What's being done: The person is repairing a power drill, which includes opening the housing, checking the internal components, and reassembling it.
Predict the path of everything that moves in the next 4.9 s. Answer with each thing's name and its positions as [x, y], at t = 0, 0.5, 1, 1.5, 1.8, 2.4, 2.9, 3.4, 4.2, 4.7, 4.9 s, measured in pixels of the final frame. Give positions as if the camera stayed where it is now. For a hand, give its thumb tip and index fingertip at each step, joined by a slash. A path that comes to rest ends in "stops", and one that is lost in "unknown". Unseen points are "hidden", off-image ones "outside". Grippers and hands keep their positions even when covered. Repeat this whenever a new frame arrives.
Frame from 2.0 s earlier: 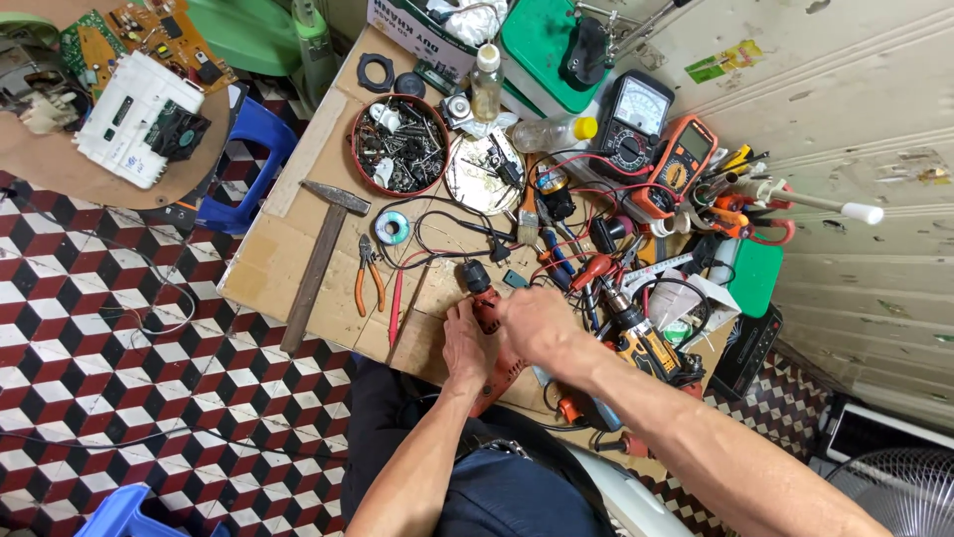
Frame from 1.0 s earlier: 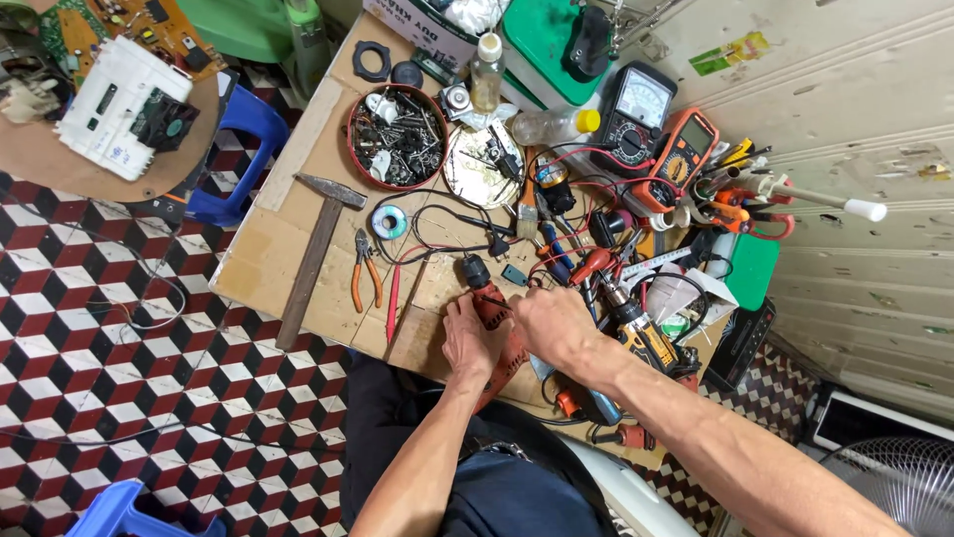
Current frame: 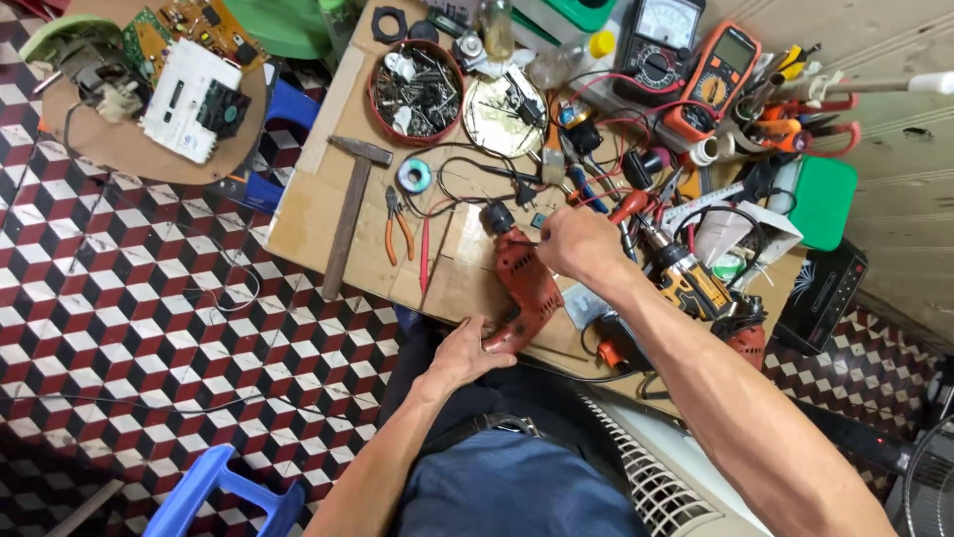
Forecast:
red corded power drill: [526, 288] [514, 281] [518, 278] [517, 277] [517, 277] [514, 276] [519, 278] [501, 283] [507, 276] [498, 281] [495, 280]
screwdriver with blue-purple handle: [543, 245] [608, 330] [608, 338] [609, 336] [605, 328] [595, 316] [585, 316] [579, 324] [584, 307] [576, 311] [575, 309]
left hand: [510, 359]/[487, 319] [516, 356]/[492, 325] [520, 354]/[496, 326] [519, 357]/[493, 326] [518, 356]/[496, 332] [511, 355]/[492, 333] [505, 359]/[489, 335] [512, 360]/[490, 341] [524, 344]/[511, 344] [518, 345]/[506, 353] [519, 348]/[505, 360]
right hand: [550, 249]/[544, 242] [623, 346]/[622, 326] [616, 351]/[615, 335] [620, 349]/[617, 334] [618, 345]/[613, 332] [606, 322]/[604, 314] [595, 323]/[588, 311] [596, 345]/[581, 323] [604, 321]/[592, 312] [586, 327]/[574, 309] [587, 327]/[578, 313]

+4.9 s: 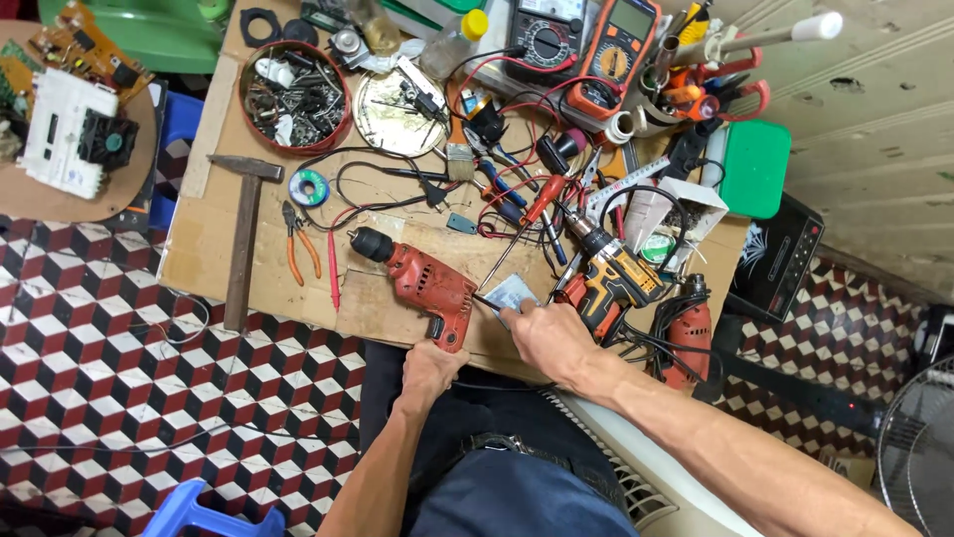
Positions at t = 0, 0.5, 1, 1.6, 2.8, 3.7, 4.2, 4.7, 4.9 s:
screwdriver with blue-purple handle: [507, 313] [515, 312] [517, 302] [516, 307] [514, 344] [514, 333] [518, 339] [515, 327] [511, 320]
right hand: [519, 331]/[511, 316] [520, 321]/[518, 309] [520, 314]/[519, 302] [518, 314]/[513, 309] [518, 352]/[518, 336] [522, 337]/[525, 331] [537, 360]/[529, 337] [525, 342]/[528, 317] [512, 328]/[528, 300]

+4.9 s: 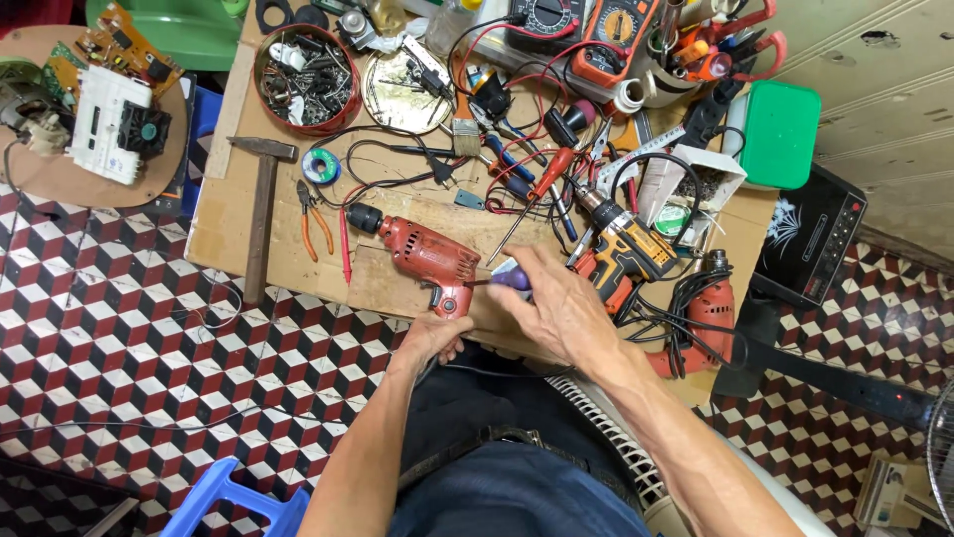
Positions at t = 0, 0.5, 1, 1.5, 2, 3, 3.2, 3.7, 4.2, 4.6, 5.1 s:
red corded power drill: [435, 260] [438, 257] [429, 263] [428, 256] [430, 258] [426, 257] [426, 260] [426, 253] [417, 244] [420, 228] [430, 229]
screwdriver with blue-purple handle: [501, 279] [496, 279] [486, 277] [467, 274] [487, 270] [486, 275] [490, 285] [502, 288] [510, 293] [515, 293] [503, 295]
left hand: [471, 322]/[462, 336] [478, 317]/[469, 330] [438, 283]/[464, 287] [441, 281]/[464, 285] [440, 283]/[466, 288] [435, 281]/[462, 289] [438, 285]/[465, 294] [460, 311]/[469, 308] [458, 308]/[449, 300] [412, 297]/[366, 261] [425, 288]/[380, 249]
right hand: [501, 287]/[518, 258] [491, 283]/[491, 254] [484, 262]/[501, 241] [474, 277]/[474, 238] [487, 255]/[511, 244] [494, 265]/[511, 245] [496, 274]/[509, 262] [506, 295]/[525, 276] [535, 279]/[537, 295] [536, 297]/[533, 315] [522, 303]/[521, 311]

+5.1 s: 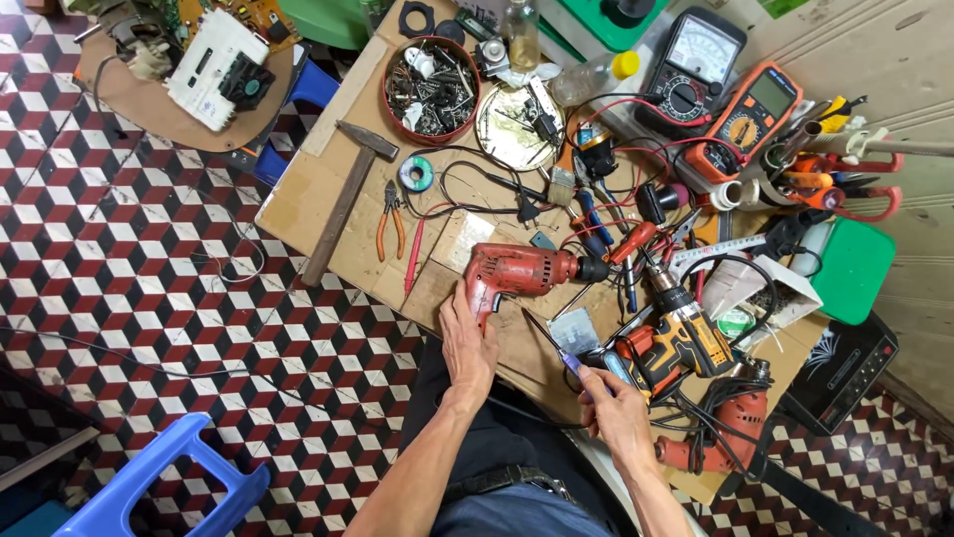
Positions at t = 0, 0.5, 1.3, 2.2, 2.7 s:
screwdriver with blue-purple handle: [563, 357] [565, 355] [555, 352] [551, 359] [584, 347]
left hand: [488, 328]/[459, 280] [490, 327]/[459, 281] [497, 313]/[466, 278] [479, 286]/[487, 287] [475, 289]/[482, 288]
right hand: [584, 371]/[575, 376] [580, 374]/[576, 375] [561, 375]/[564, 373] [552, 386]/[549, 399] [576, 380]/[567, 386]

